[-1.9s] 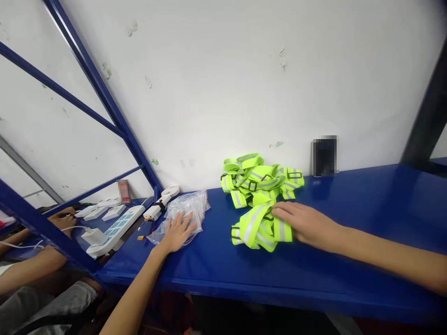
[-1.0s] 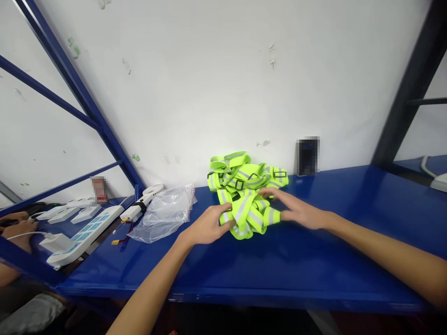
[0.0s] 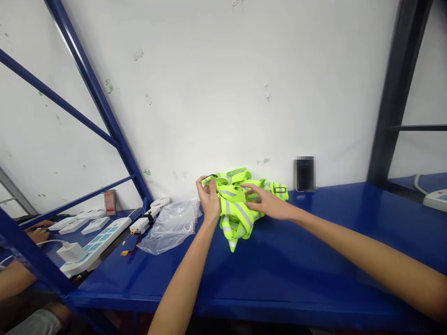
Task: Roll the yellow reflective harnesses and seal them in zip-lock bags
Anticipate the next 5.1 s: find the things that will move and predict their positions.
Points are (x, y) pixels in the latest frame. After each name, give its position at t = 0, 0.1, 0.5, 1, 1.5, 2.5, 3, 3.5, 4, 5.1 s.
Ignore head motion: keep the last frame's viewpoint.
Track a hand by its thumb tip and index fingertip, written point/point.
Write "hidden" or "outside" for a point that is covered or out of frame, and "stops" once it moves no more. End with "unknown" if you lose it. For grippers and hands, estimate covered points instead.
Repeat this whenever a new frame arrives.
yellow reflective harness: (236, 210) (236, 212) (238, 196) (247, 215) (252, 223) (260, 242) (254, 244) (266, 240) (263, 246) (265, 242)
left hand: (213, 181)/(208, 178) (211, 183)/(206, 181) (234, 199)/(219, 183) (237, 211)/(227, 189) (244, 220)/(243, 198) (232, 201)/(231, 195) (229, 199)/(232, 204) (221, 201)/(210, 189) (247, 192)/(244, 176) (226, 193)/(223, 189)
right hand: (245, 206)/(239, 187) (242, 211)/(235, 192) (241, 185)/(241, 186) (250, 185)/(245, 187) (254, 202)/(250, 203) (268, 207)/(254, 196) (250, 220)/(240, 209) (267, 188)/(262, 188) (265, 199)/(247, 181) (264, 193)/(248, 179)

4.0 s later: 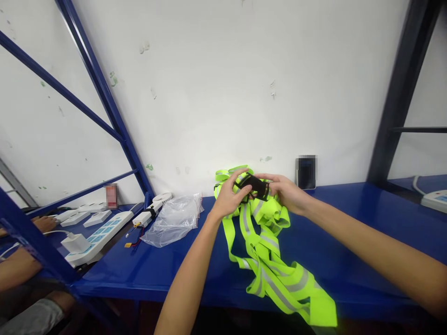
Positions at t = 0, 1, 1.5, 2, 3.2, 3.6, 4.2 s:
yellow reflective harness: (267, 237) (268, 235) (260, 244) (262, 248) (263, 253) (256, 256) (264, 242)
left hand: (252, 186)/(249, 171) (230, 187)/(227, 183) (227, 187)/(222, 183) (235, 198)/(233, 190) (248, 204)/(246, 196) (245, 203)/(243, 198) unknown
right hand: (270, 193)/(251, 176) (268, 188)/(252, 174) (256, 189)/(248, 191) (255, 201)/(249, 187) (266, 187)/(255, 187) (253, 208)/(251, 205) (266, 207)/(254, 202)

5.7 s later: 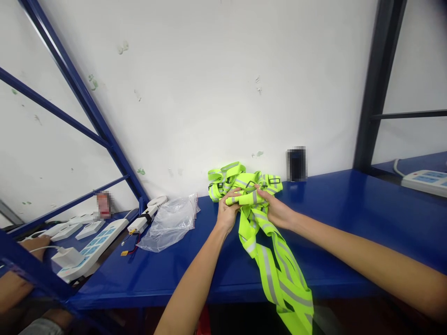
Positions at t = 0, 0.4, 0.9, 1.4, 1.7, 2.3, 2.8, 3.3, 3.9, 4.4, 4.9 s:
yellow reflective harness: (262, 234) (267, 234) (282, 241) (268, 226) (263, 225) (261, 217) (249, 204) (252, 215) (244, 221) (244, 233) (247, 233)
left hand: (244, 204)/(240, 198) (246, 204)/(248, 206) (254, 220)/(267, 216) (249, 199)/(243, 189) (248, 200)/(244, 192) (242, 196)/(249, 191) (251, 198)/(251, 190) (257, 238)/(258, 230) (238, 237)/(241, 236) (236, 264)/(241, 243) (238, 230)/(245, 217)
right hand: (255, 190)/(252, 186) (258, 186)/(250, 192) (258, 197)/(255, 194) (257, 188)/(256, 178) (260, 190)/(252, 191) (256, 196)/(249, 180) (246, 189)/(248, 172) (259, 181)/(260, 175) (267, 210)/(256, 197) (266, 237)/(246, 237) (256, 246)/(247, 243)

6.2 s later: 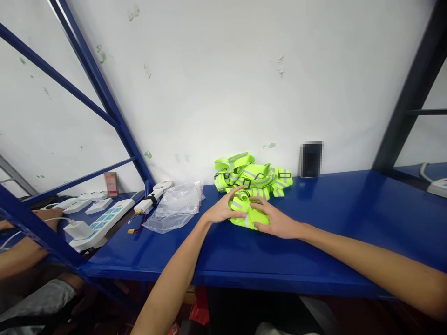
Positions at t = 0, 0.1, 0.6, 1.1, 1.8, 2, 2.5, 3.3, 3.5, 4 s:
left hand: (246, 213)/(245, 189) (245, 202)/(244, 191) (242, 193)/(245, 198) (239, 191)/(243, 198) (242, 195)/(243, 193) (242, 192)/(238, 184) (240, 196)/(246, 195) (248, 220)/(244, 206) (248, 220)/(242, 209) (244, 213)/(239, 205)
right hand: (254, 225)/(243, 207) (254, 228)/(243, 211) (256, 232)/(243, 216) (257, 229)/(246, 196) (258, 226)/(246, 196) (259, 221)/(247, 195) (258, 222)/(244, 195) (256, 222)/(246, 209) (255, 226)/(246, 211) (246, 225)/(239, 200)

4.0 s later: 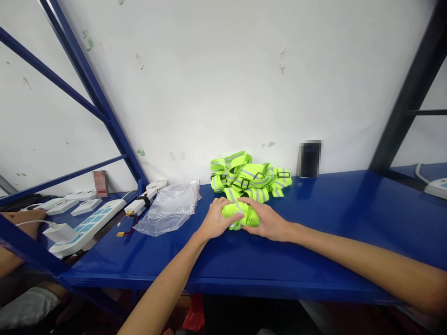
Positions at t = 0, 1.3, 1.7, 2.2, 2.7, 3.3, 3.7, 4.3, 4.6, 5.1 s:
yellow reflective harness: (240, 215) (261, 196) (258, 206) (265, 203) (263, 205) (255, 212) (255, 217) (257, 213) (256, 210) (260, 206)
clear zip-lock bag: hidden (220, 195) (215, 205) (223, 207) (223, 206) (220, 211) (218, 217) (218, 215) (218, 213) (223, 206)
left hand: (243, 214)/(238, 206) (247, 208)/(246, 186) (248, 220)/(245, 189) (261, 222)/(252, 193) (256, 214)/(251, 192) (254, 222)/(246, 194) (257, 224)/(252, 201) (256, 219)/(249, 199) (253, 211)/(247, 197) (260, 226)/(253, 193)
right hand: (245, 227)/(237, 200) (262, 195)/(268, 187) (260, 209)/(262, 198) (264, 200)/(266, 195) (262, 196)/(259, 195) (260, 221)/(254, 201) (262, 221)/(256, 206) (259, 208)/(256, 199) (254, 208)/(256, 198) (258, 197)/(262, 194)

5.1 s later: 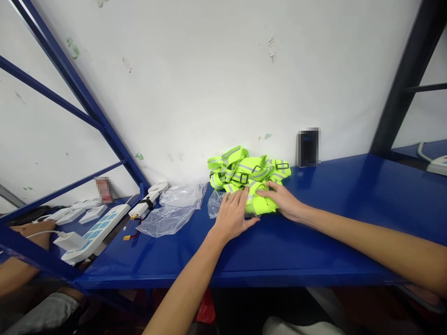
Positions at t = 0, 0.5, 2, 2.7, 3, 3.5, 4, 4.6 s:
yellow reflective harness: (258, 201) (261, 204) (249, 207) (245, 209) (239, 208) (235, 208) (231, 213) (234, 214)
clear zip-lock bag: (222, 204) (224, 209) (222, 200) (232, 205) (234, 207) (232, 208) (231, 213) (234, 213)
left hand: (260, 220)/(250, 188) (265, 216)/(253, 190) (256, 225)/(248, 190) (266, 225)/(257, 199) (269, 223)/(260, 203) (259, 207)/(254, 199) (257, 193)/(251, 198) (242, 192)/(241, 199)
right hand: (255, 192)/(259, 189) (257, 192)/(261, 191) (261, 208)/(251, 198) (255, 206)/(251, 208) (255, 207)/(255, 211) (252, 218)/(255, 216) (253, 216)/(259, 223) (251, 211)/(258, 220)

